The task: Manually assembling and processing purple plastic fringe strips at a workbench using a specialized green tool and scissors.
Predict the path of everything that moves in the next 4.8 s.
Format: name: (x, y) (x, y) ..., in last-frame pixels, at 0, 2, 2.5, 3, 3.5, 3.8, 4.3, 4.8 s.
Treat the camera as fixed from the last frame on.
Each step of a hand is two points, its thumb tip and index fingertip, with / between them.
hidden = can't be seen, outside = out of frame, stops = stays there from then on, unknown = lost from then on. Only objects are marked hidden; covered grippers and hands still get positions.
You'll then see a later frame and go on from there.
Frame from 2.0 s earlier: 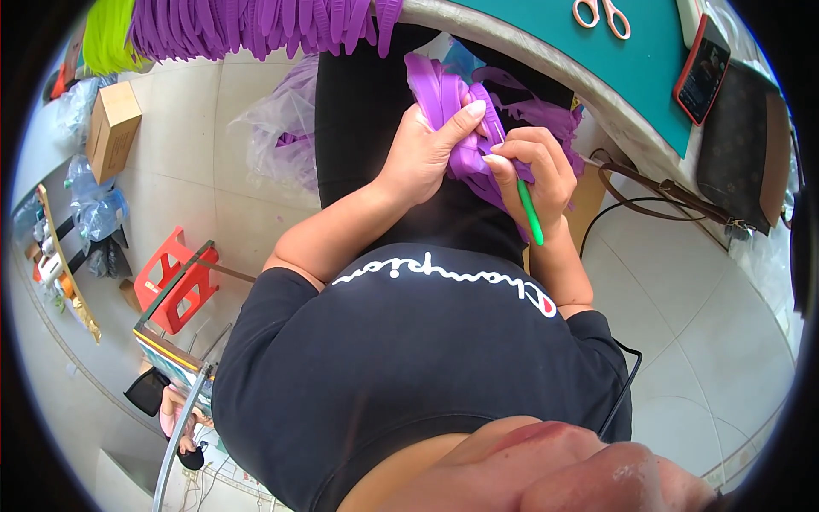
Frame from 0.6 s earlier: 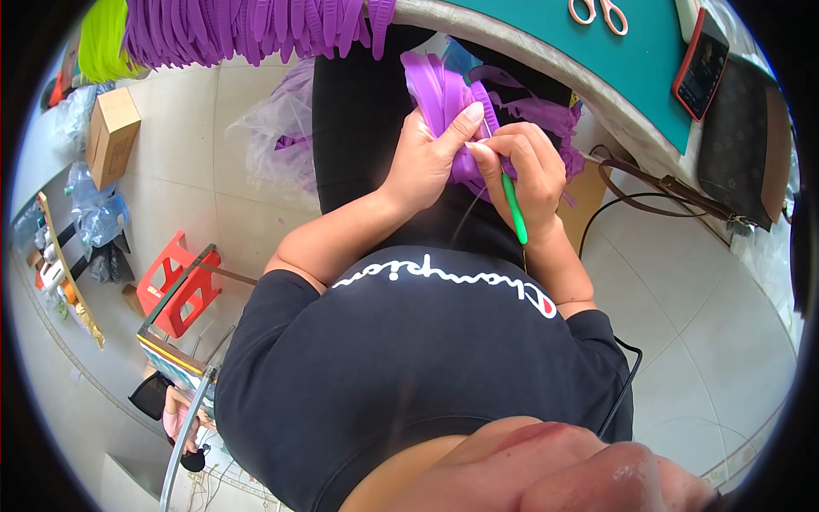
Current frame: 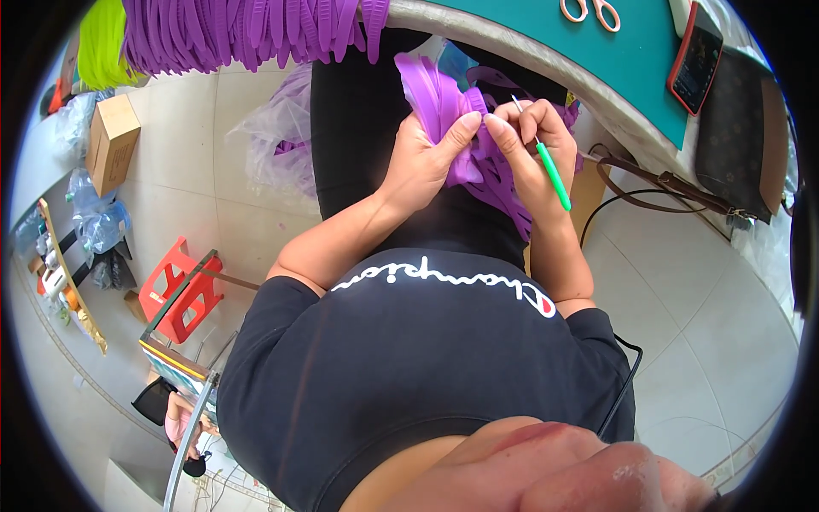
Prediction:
green-handled trimming tool: (548, 164) hidden hidden (566, 194) (585, 187) (579, 194) (597, 176) (604, 199)
bunch of purple plastic strips: (445, 108) (450, 110) (443, 110) (470, 100) (481, 136) (473, 107) (516, 104) (516, 115)
purple plastic strip: (479, 105) outside outside hidden hidden hidden hidden hidden
left hand: (473, 117)/(474, 125) (465, 109)/(463, 105) (455, 103)/(457, 99) (481, 130)/(474, 71) (485, 124)/(499, 115) (498, 143)/(484, 70) (482, 152)/(486, 84) (432, 94)/(445, 61)

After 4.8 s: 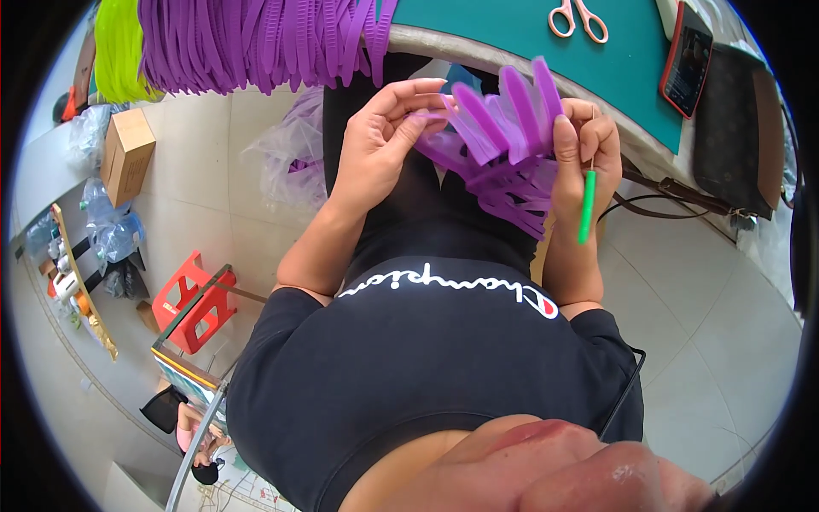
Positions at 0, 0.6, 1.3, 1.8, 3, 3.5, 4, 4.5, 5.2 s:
green-handled trimming tool: (589, 198) (550, 209) (526, 205) (565, 184) (538, 196) (715, 179) (582, 208) (550, 221) (538, 204)
bunch of purple plastic strips: (502, 125) (507, 151) (506, 112) (479, 117) (451, 107) (481, 204) (466, 130) stops
purple plastic strip: hidden hidden hidden hidden hidden (507, 221) (499, 143) (505, 136) (502, 129)
left hand: (427, 111)/(438, 81) (440, 108)/(463, 103) (512, 222)/(496, 118) (461, 133)/(483, 122) (476, 113)/(479, 111) (469, 248)/(471, 233) (492, 133)/(497, 128) (493, 123)/(498, 123) (494, 132)/(497, 133)
right hand: (560, 122)/(581, 149) (483, 180)/(551, 165) (486, 159)/(537, 163) (520, 132)/(555, 146) (488, 159)/(497, 154) (731, 125)/(727, 123) (539, 150)/(537, 135) (521, 179)/(524, 168) (514, 164)/(519, 157)

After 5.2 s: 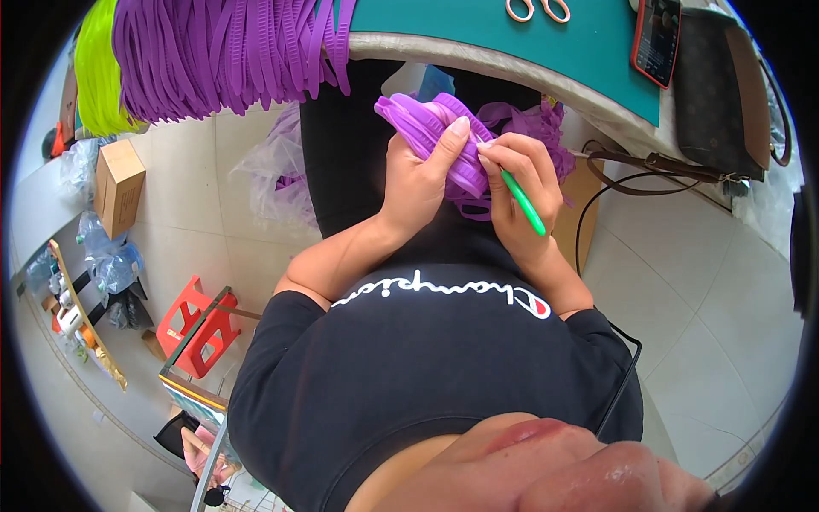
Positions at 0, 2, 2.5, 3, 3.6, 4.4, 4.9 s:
green-handled trimming tool: (517, 195) hidden hidden outside (562, 151) (539, 190) (562, 146)
bunch of purple plastic strips: (435, 133) (447, 129) (464, 131) (462, 123) (439, 116) (437, 120) (441, 123)
purple plastic strip: (471, 123) hidden outside hidden hidden hidden hidden
left hand: (463, 127)/(466, 128) (453, 120)/(458, 112) (471, 122)/(480, 120) (480, 139)/(482, 131) (470, 118)/(475, 113) (466, 126)/(467, 115) (468, 129)/(468, 125)

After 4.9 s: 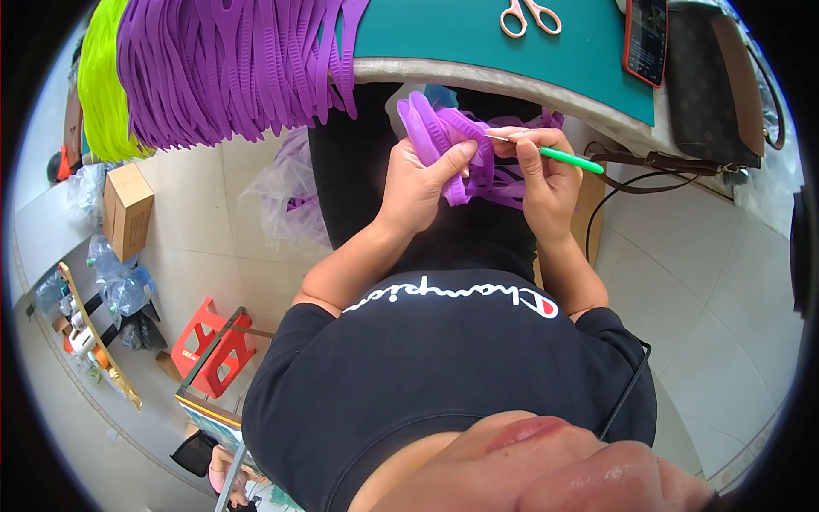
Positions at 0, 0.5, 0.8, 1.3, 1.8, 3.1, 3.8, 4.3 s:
green-handled trimming tool: (561, 156) (560, 163) (551, 169) (536, 177) (691, 139) (527, 210) (510, 211) (537, 186)
bunch of purple plastic strips: (445, 141) (444, 141) (439, 143) (436, 141) (477, 196) (440, 148) stops
left hand: (471, 146)/(471, 141) (470, 145)/(469, 146) (466, 144)/(466, 145) (467, 148)/(467, 142) (487, 230)/(487, 222) (465, 139)/(466, 147) (465, 142)/(460, 144) (457, 138)/(461, 146)

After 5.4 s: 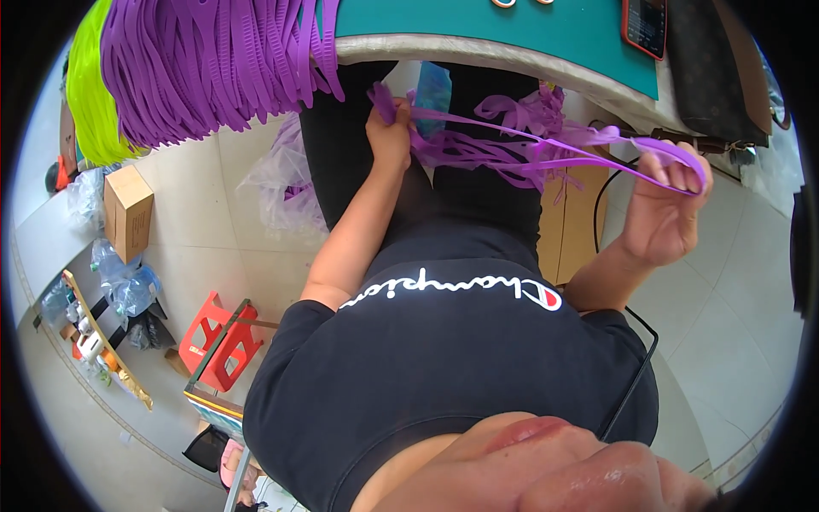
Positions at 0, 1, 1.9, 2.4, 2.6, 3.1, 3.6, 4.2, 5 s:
green-handled trimming tool: hidden (573, 175) (530, 23) (561, 173) (555, 176) (549, 177) stops
pink-handled scissors: (522, 3) (522, 3) outside (530, 141) (525, 143) (519, 146) stops
bunch of purple plastic strips: (390, 110) (456, 126) (437, 139) (417, 102) stops
purple plastic strip: (627, 151) (499, 118) (497, 138) (481, 96) (476, 98) (470, 94) stops
left hand: (410, 104)/(410, 102) (494, 137)/(504, 120) (479, 160)/(486, 154) (471, 105)/(471, 100) (468, 107)/(466, 104) stops
right hand: (696, 198)/(700, 198) (521, 125)/(553, 143) (536, 25)/(545, 4) (537, 157)/(524, 132) (534, 162)/(522, 137) (524, 166)/(519, 141) (521, 171)/(513, 145) unknown

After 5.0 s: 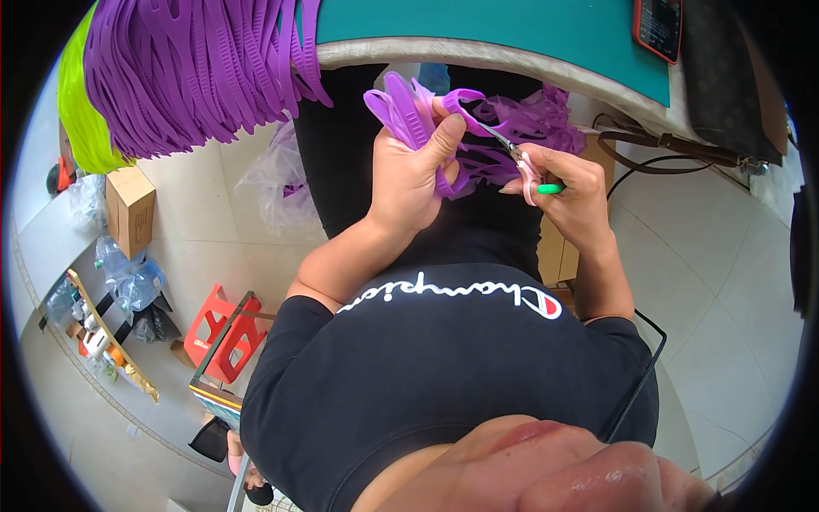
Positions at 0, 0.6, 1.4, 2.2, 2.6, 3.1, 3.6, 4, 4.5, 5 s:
green-handled trimming tool: (549, 188) (548, 189) (544, 190) (549, 195) (549, 196) (546, 196) (543, 197) (561, 196) (548, 174) (586, 190)
pink-handled scissors: (517, 155) (516, 155) (513, 156) (515, 159) (518, 162) (514, 157) (513, 160) (538, 157) (529, 146) (578, 147)
bunch of purple plastic strips: (404, 115) (409, 117) (406, 117) (408, 121) (406, 125) (402, 125) (404, 125) (410, 129) (437, 136) (416, 122)
purple plastic strip: (462, 105) (465, 106) (461, 105) (461, 104) (459, 108) (459, 108) (463, 110) (466, 112) (472, 123) (481, 118)
left hand: (457, 118)/(455, 115) (461, 121)/(460, 118) (460, 122)/(459, 118) (464, 122)/(459, 120) (465, 126)/(461, 122) (462, 127)/(458, 122) (463, 130)/(459, 126) (471, 135)/(465, 127) (452, 124)/(463, 115) (470, 123)/(468, 125)
right hand: (527, 176)/(517, 148) (528, 175)/(517, 147) (524, 177)/(515, 147) (524, 183)/(516, 152) (526, 181)/(517, 155) (524, 173)/(517, 153) (523, 173)/(514, 151) (536, 171)/(534, 143) (504, 162)/(513, 134) (536, 167)/(552, 136)

